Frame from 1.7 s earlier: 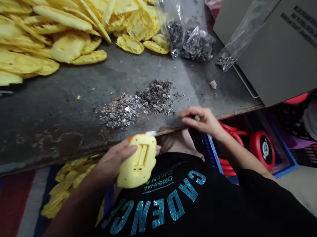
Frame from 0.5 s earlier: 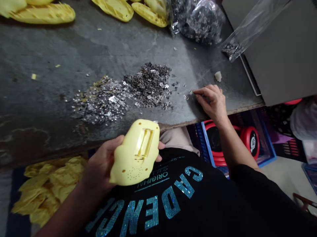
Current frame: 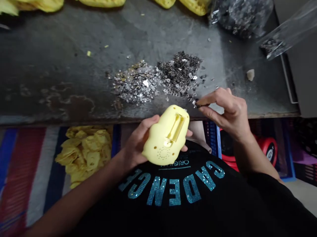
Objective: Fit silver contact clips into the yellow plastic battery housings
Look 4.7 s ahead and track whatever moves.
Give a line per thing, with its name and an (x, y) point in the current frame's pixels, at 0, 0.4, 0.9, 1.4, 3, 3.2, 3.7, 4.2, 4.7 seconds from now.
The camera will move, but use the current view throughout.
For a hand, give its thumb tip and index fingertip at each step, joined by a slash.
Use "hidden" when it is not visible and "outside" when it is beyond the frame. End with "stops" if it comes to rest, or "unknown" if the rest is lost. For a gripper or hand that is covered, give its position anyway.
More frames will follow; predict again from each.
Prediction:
yellow plastic battery housing: (167, 136) (160, 143) (162, 146) (162, 145) (122, 115) (135, 112) (148, 115) (160, 122) (158, 135)
small silver contact clip: (196, 104) (172, 118) (173, 123) (173, 123) hidden hidden hidden hidden hidden
small silver contact clip: hidden hidden hidden hidden hidden hidden hidden (199, 101) (172, 128)
left hand: (160, 113)/(183, 122) (155, 119)/(180, 122) (155, 122)/(179, 123) (154, 123)/(183, 123) (143, 141)/(133, 101) (121, 121)/(148, 101) (132, 120)/(158, 107) (142, 115)/(172, 113) (138, 127)/(174, 122)
right hand: (198, 107)/(197, 106) (178, 123)/(176, 123) (181, 129)/(171, 127) (184, 128)/(171, 125) (198, 107)/(196, 108) (202, 100)/(201, 100) (208, 94)/(209, 97) (198, 102)/(198, 103) (171, 133)/(173, 131)

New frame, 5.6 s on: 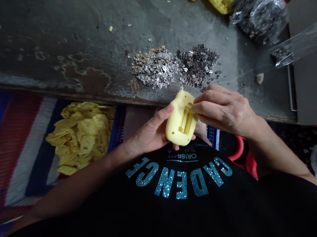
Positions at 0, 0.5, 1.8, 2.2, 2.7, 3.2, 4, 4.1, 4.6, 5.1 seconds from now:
yellow plastic battery housing: (181, 118) (181, 117) (152, 101) (141, 98) (143, 99) (152, 102) (169, 120) (170, 120) (171, 120) (170, 117)
small silver contact clip: hidden hidden (181, 88) (181, 88) (183, 105) (185, 110) (171, 107) (170, 109) hidden hidden
left hand: (177, 106)/(193, 111) (176, 104)/(192, 111) (143, 105)/(151, 91) (126, 95)/(147, 91) (129, 93)/(150, 93) (140, 98)/(155, 97) (157, 103)/(182, 109) (159, 106)/(183, 111) (159, 104)/(183, 109) (157, 103)/(182, 105)
right hand: (190, 117)/(194, 119) (192, 119)/(188, 117) (190, 90)/(188, 89) (184, 95)/(183, 96) (184, 104)/(185, 106) (187, 111)/(187, 111) (171, 116)/(173, 102) (168, 116)/(178, 98) (165, 120)/(177, 102) (175, 103)/(180, 99)

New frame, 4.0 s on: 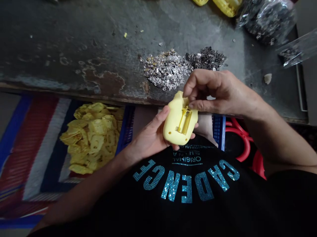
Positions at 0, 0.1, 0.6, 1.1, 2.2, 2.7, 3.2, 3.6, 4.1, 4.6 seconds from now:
yellow plastic battery housing: (180, 119) (181, 119) (182, 119) (181, 116) (124, 112) hidden hidden hidden hidden hidden
yellow plastic battery housing: (200, 2) (200, 2) (200, 2) (200, 2) (200, 2) outside (204, 128) (215, 105) (203, 101) (199, 102)
left hand: (170, 103)/(191, 109) (173, 105)/(192, 111) (173, 104)/(192, 109) (171, 102)/(191, 105) (98, 112)/(120, 114) unknown
right hand: (184, 115)/(186, 102) (183, 115)/(191, 97) (179, 118)/(190, 102) (188, 103)/(192, 99) (144, 85)/(129, 53) outside (200, 136)/(194, 136) (235, 70)/(231, 69) (220, 67)/(216, 62) (222, 78)/(219, 74)

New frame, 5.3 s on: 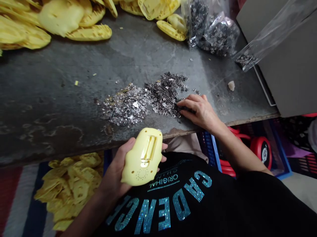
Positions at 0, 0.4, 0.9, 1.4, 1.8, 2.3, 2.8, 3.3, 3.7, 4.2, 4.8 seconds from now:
yellow plastic battery housing: (143, 157) (143, 156) (138, 155) (149, 147) (144, 143) (145, 144) (147, 152) (165, 153) (178, 159) (136, 187) (138, 193)
small silver contact clip: hidden hidden hidden hidden hidden hidden hidden (199, 114) (196, 114) (167, 138) (167, 143)
left hand: (137, 137)/(157, 138) (136, 137)/(157, 137) (140, 134)/(161, 137) (162, 129)/(178, 136) (148, 129)/(166, 135) (146, 129)/(164, 135) (145, 131)/(166, 135) (150, 131)/(169, 135) (156, 131)/(174, 136) (148, 141)/(174, 139) (149, 141)/(177, 143)
right hand: (182, 111)/(177, 106) (182, 100)/(180, 99) (191, 92)/(193, 81) (182, 92)/(182, 91) (178, 100)/(176, 99) (193, 106)/(194, 109) (175, 101)/(176, 100) (205, 119)/(199, 118) (199, 112)/(198, 112) (172, 145)/(171, 143) (172, 147)/(168, 145)

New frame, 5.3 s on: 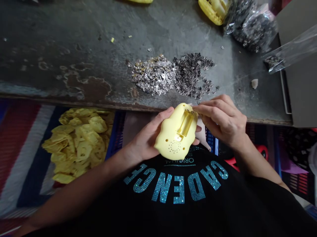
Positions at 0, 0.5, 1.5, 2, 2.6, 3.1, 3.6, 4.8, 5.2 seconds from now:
yellow plastic battery housing: (177, 132) (172, 133) (176, 132) (178, 132) (165, 93) (176, 110) (174, 121) (179, 121) (166, 117)
left hand: (174, 106)/(196, 114) (166, 105)/(194, 114) unknown
right hand: (198, 118)/(190, 110) (192, 120)/(179, 110) unknown

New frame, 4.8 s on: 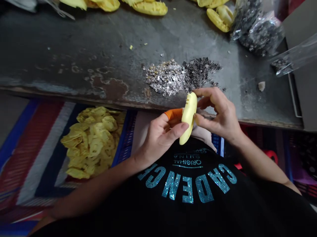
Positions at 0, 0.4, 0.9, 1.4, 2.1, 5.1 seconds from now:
yellow plastic battery housing: (188, 118) (177, 114) (114, 104) (151, 121) (167, 124) hidden
clear plastic bag full of metal clips: (263, 37) (263, 37) (263, 37) (263, 37) (263, 37) (278, 12)
left hand: (186, 124)/(188, 111) (170, 119)/(178, 115) (98, 104)/(116, 92) (133, 108)/(159, 105) (154, 109)/(176, 110) unknown
right hand: (192, 115)/(192, 97) (183, 110)/(180, 88) (164, 94)/(171, 99) (164, 98)/(170, 102) (173, 112)/(176, 115) (289, 26)/(287, 31)

